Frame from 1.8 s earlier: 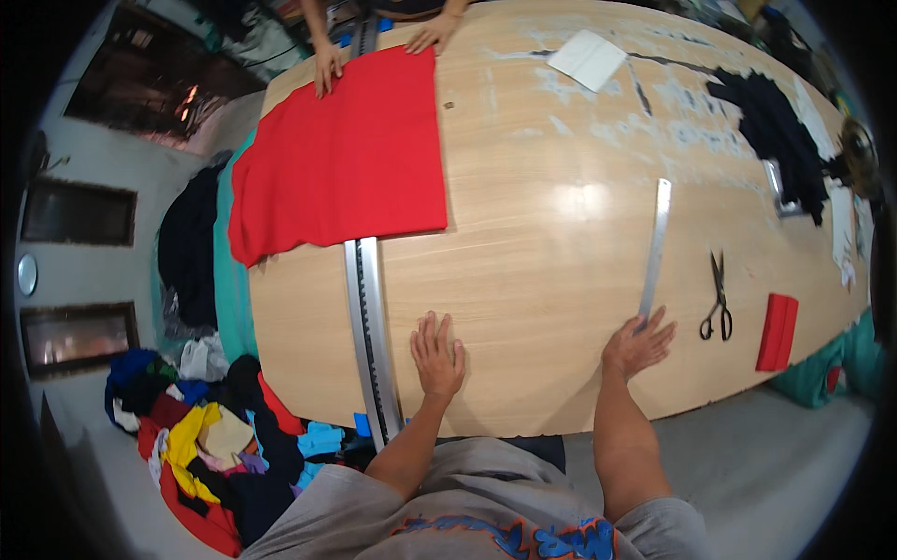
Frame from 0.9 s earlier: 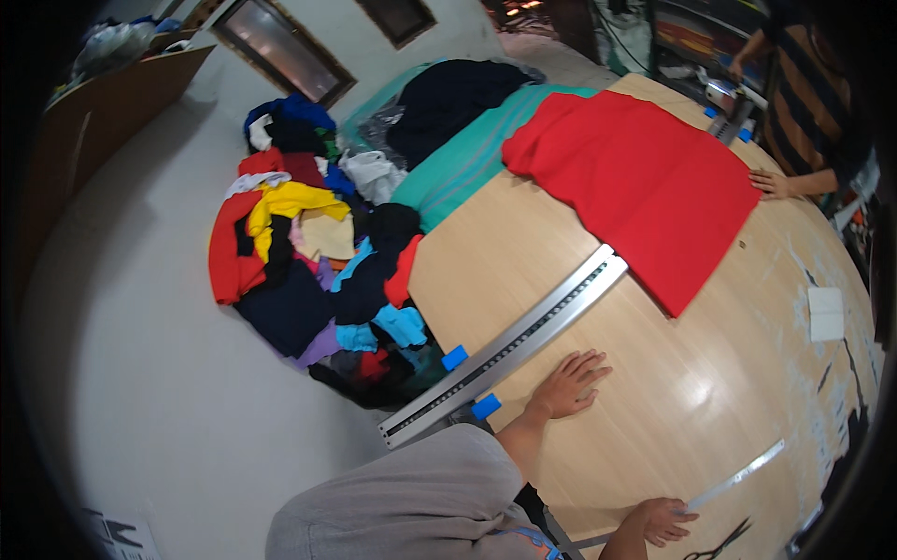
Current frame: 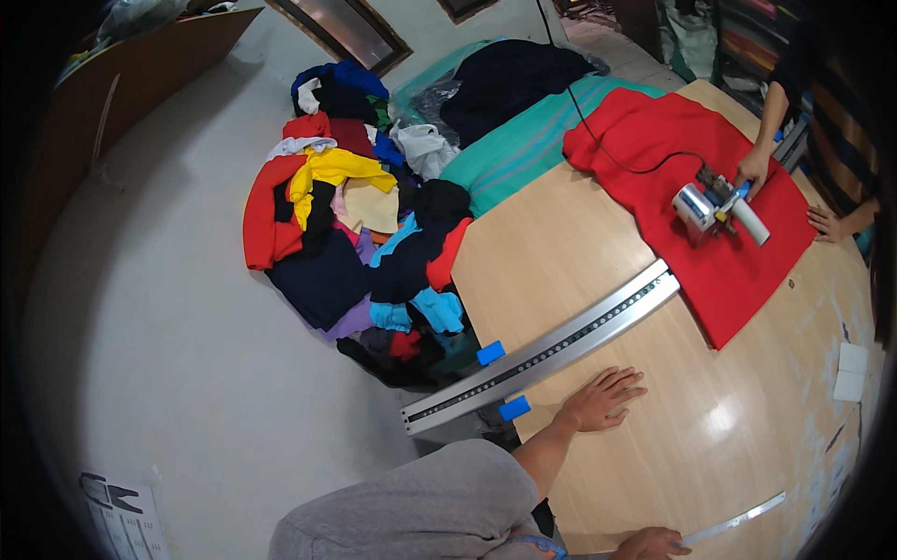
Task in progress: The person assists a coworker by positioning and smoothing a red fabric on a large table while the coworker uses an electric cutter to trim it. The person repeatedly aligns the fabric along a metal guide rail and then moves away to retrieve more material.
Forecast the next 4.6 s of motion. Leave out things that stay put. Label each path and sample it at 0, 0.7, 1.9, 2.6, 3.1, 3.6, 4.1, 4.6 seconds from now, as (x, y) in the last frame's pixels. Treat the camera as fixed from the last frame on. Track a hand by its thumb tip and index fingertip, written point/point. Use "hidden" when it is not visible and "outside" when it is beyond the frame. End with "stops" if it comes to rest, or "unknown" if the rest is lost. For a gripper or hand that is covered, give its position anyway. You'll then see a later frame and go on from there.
metal guide rail: (610, 314) (610, 314) (610, 314) (610, 314) (610, 314) (610, 314) (610, 314) (675, 264)
long steel ruler: (708, 533) (749, 513) (731, 515) (731, 515) (687, 533) (714, 515) stops
left hand: (624, 411)/(645, 386) (623, 413)/(645, 388) (552, 324)/(550, 317) (551, 329)/(550, 329) (544, 336)/(548, 333) (551, 340)/(542, 342) (544, 339)/(539, 342) (547, 335)/(528, 341)
right hand: (678, 518)/(692, 523) (675, 522)/(691, 525) (691, 301)/(716, 268) unknown

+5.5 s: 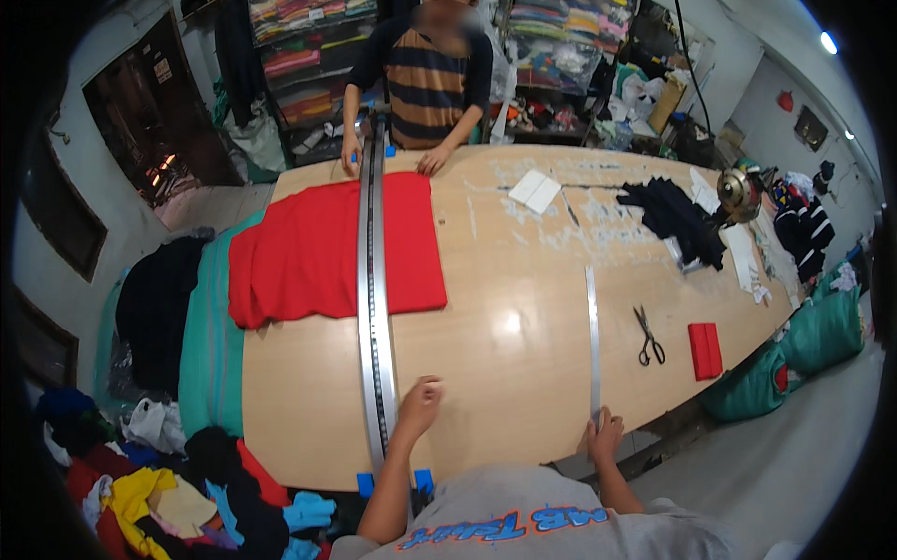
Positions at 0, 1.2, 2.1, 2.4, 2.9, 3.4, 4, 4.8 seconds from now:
large red fabric sheet: (299, 256) (299, 256) (299, 256) (299, 256) (299, 256) (299, 256) (345, 244) (348, 241)
long steel ruler: (594, 350) (588, 349) (582, 346) (578, 343) (572, 339) (587, 340) (593, 335) (593, 335)
left hand: (440, 393)/(437, 384) (487, 420)/(471, 417) (484, 408)/(445, 409) (484, 411)/(444, 407) (485, 416)/(459, 414) (464, 417)/(460, 416) (325, 330)/(330, 337) (324, 298)/(326, 303)
right hand: (592, 427)/(608, 410) (608, 433)/(607, 444) (606, 432)/(597, 439) (606, 430)/(596, 440) (604, 428)/(597, 445) (630, 430)/(609, 452) (449, 291)/(455, 284) (443, 282)/(447, 288)

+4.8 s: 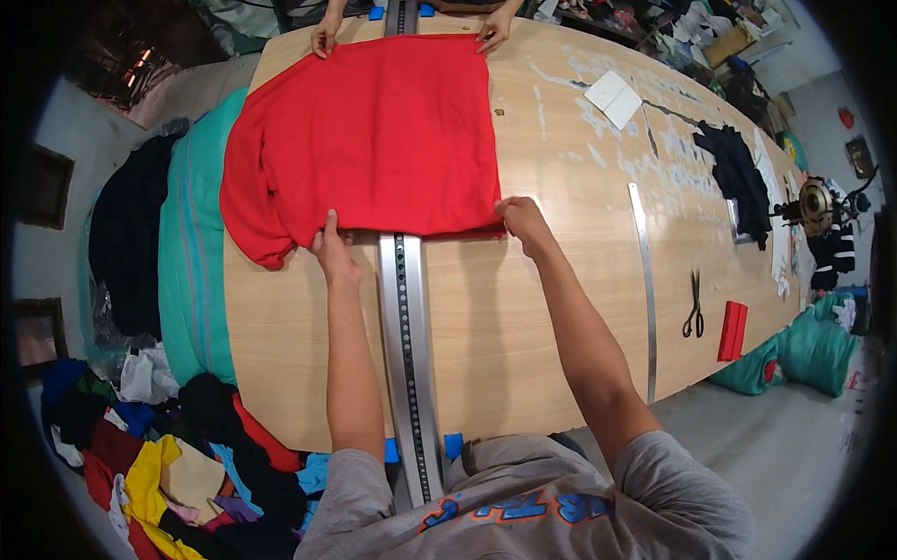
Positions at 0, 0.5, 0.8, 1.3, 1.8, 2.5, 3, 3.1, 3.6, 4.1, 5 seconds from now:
large red fabric sheet: (371, 140) (377, 139) (371, 145) (366, 149) (316, 158) stops
metal guide rail: (402, 273) (402, 273) (402, 273) (402, 273) (402, 273) (402, 273) (402, 273) (402, 273) (402, 273) (403, 275) (397, 232)
left hand: (328, 212)/(330, 215) (324, 232)/(329, 243) (326, 232)/(330, 248) (318, 234)/(324, 247) (480, 373)/(483, 382) (496, 367)/(500, 402) (502, 371)/(505, 404) (500, 379)/(507, 399) (410, 496)/(411, 495) (409, 489)/(418, 496) (401, 495)/(403, 498)
right hand: (498, 198)/(501, 205) (501, 217)/(508, 229) (504, 216)/(510, 234) (551, 301)/(556, 312) (570, 384)/(577, 390) (575, 379)/(572, 384) (576, 382)/(574, 386) (574, 381)/(574, 384) (536, 325)/(540, 308) (433, 247)/(431, 196) (478, 330)/(468, 303)

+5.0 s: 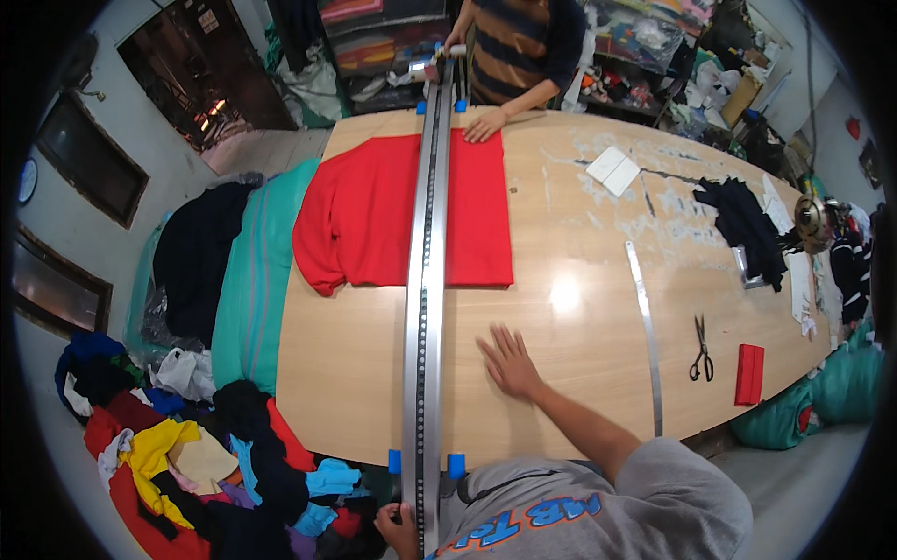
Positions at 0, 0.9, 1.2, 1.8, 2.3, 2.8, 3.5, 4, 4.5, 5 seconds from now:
metal guide rail: (426, 273) (423, 294) stops
left hand: (397, 505)/(399, 510) (489, 427)/(482, 427) (500, 363)/(497, 352) (489, 275)/(485, 264) (485, 272)/(478, 263) (489, 285)/(490, 268) (506, 389)/(500, 364) (508, 388)/(503, 365) (528, 413)/(511, 394) (532, 418)/(513, 401)
right hand: (488, 365)/(481, 339) (538, 419)/(536, 395) (583, 389)/(587, 370) (610, 377)/(621, 360) (608, 378)/(619, 361) (608, 378)/(619, 360) (607, 378)/(620, 361) (605, 380)/(618, 360) (719, 390)/(699, 375) (630, 446)/(634, 446)

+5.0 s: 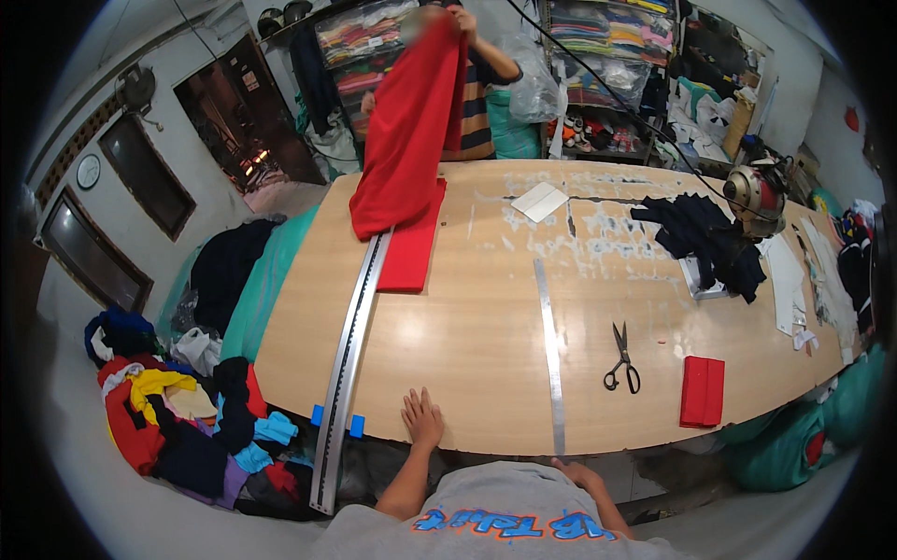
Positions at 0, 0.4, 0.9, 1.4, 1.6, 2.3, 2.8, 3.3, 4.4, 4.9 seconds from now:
large red fabric sheet: (409, 126) (409, 126) (409, 126) (409, 126) (409, 126) (409, 126) (409, 126) (409, 126) (328, 221) (333, 229)
left hand: (438, 407)/(423, 389) (439, 406)/(424, 388) (439, 409)/(427, 390) (420, 407)/(419, 389) (418, 407)/(419, 389) (413, 404)/(416, 392) (338, 359)/(345, 355) (316, 334)/(324, 333) (330, 265)/(335, 267) (340, 287)/(345, 293)
right hand: (553, 462)/(566, 467) (561, 452)/(557, 460) (567, 448)/(561, 456) (563, 455)/(557, 460) (560, 455)/(552, 461) (585, 452)/(578, 459) (487, 370)/(484, 375) (439, 315)/(443, 312) (424, 266)/(430, 273) (433, 286)/(437, 298)

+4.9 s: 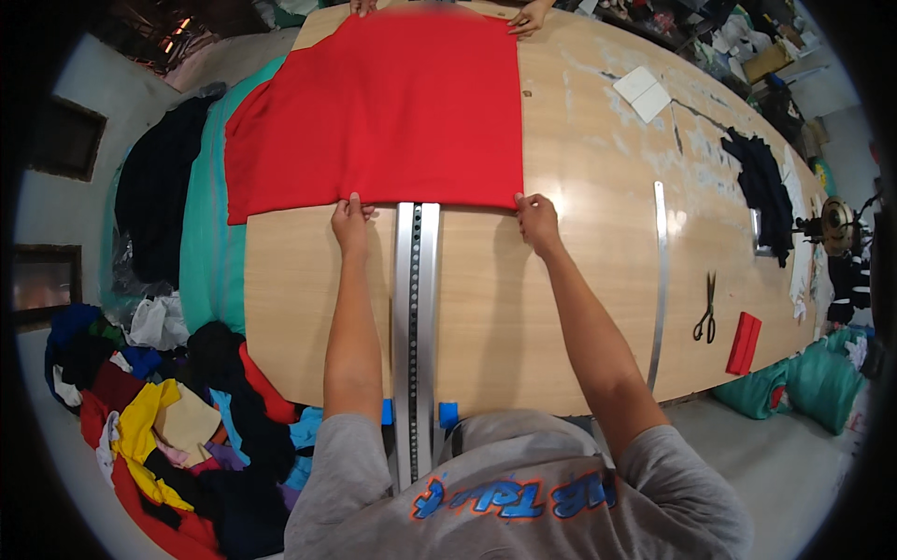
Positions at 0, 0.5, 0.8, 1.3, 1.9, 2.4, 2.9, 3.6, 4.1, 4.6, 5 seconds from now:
large red fabric sheet: (385, 115) (381, 114) (408, 134) stops
metal guide rail: (418, 249) (418, 249) (418, 249) (418, 249) (418, 249) (418, 249) (418, 249) (421, 237) (417, 230) (425, 183) (426, 195)
left hand: (356, 192)/(365, 200) (357, 195)/(363, 200) (370, 254)/(376, 255) (525, 368)/(526, 359) (512, 356)/(517, 355) (512, 357)/(517, 356) (510, 358)/(515, 357) (403, 454)/(403, 452) (392, 438)/(398, 441) (398, 462)/(402, 462) (372, 404)/(367, 401)
right hand: (519, 192)/(524, 209) (529, 202)/(532, 218) (533, 274)/(538, 285) outside unknown

